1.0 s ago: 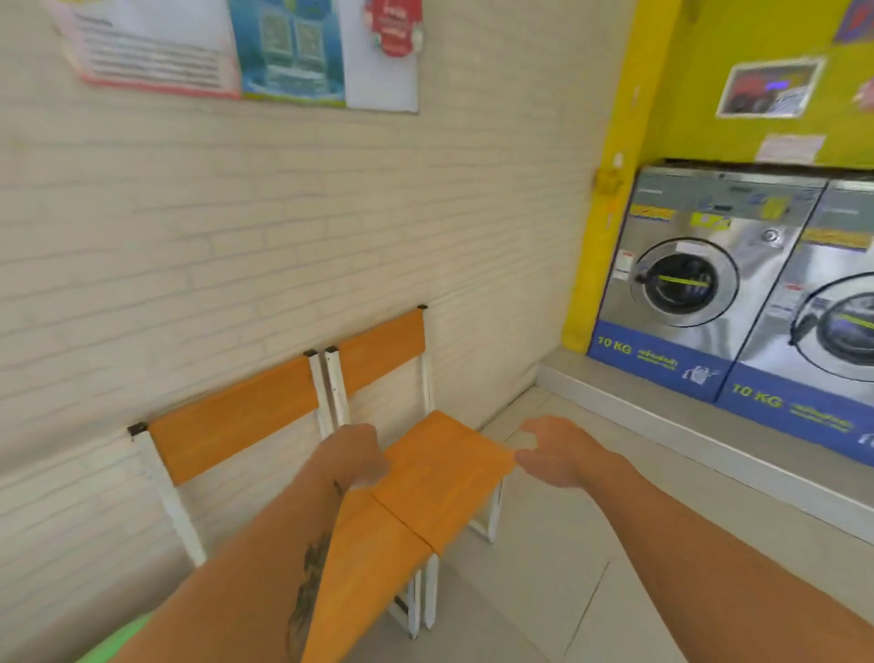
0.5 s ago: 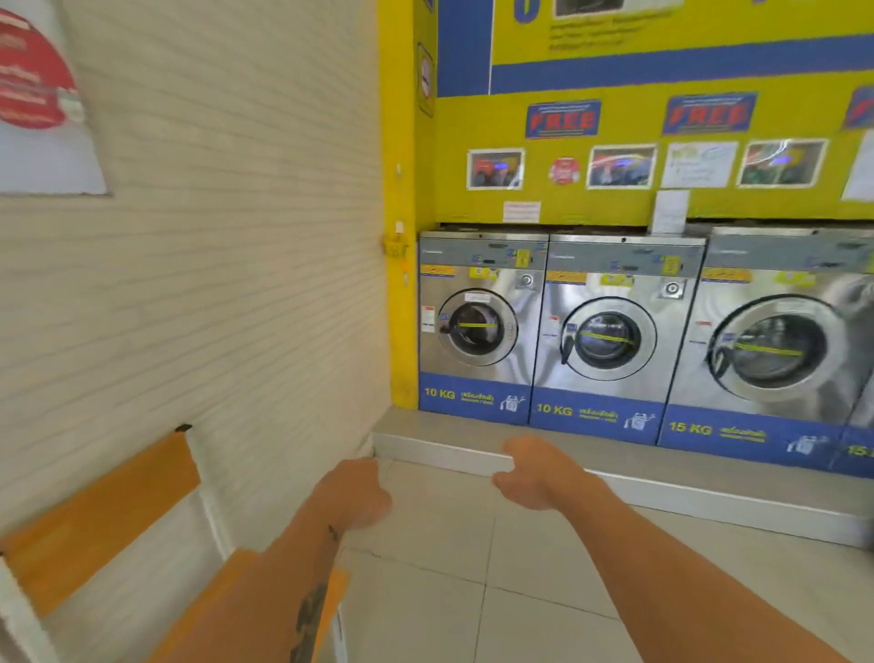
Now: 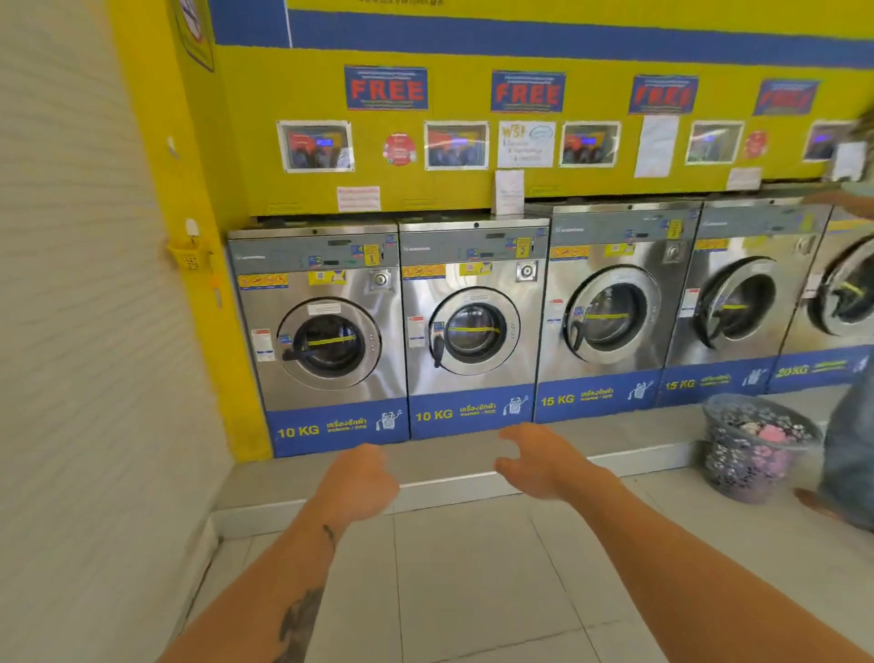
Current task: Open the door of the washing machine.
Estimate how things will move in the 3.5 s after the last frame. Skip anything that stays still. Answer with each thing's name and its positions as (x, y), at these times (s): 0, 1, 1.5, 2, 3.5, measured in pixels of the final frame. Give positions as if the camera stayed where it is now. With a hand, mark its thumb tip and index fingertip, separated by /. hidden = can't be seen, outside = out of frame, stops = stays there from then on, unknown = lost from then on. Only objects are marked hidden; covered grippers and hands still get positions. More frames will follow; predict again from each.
round steel washing machine door: (474, 331) (474, 331) (474, 331) (477, 330) (532, 352)
left hand: (376, 483)/(380, 489) (411, 322)/(412, 321) (441, 304)/(441, 302) (450, 312)/(440, 305) (532, 304)/(540, 297)
right hand: (497, 459)/(503, 429) (469, 311)/(473, 304) (463, 298)/(460, 287) (466, 303)/(459, 293) (547, 328)/(545, 304)

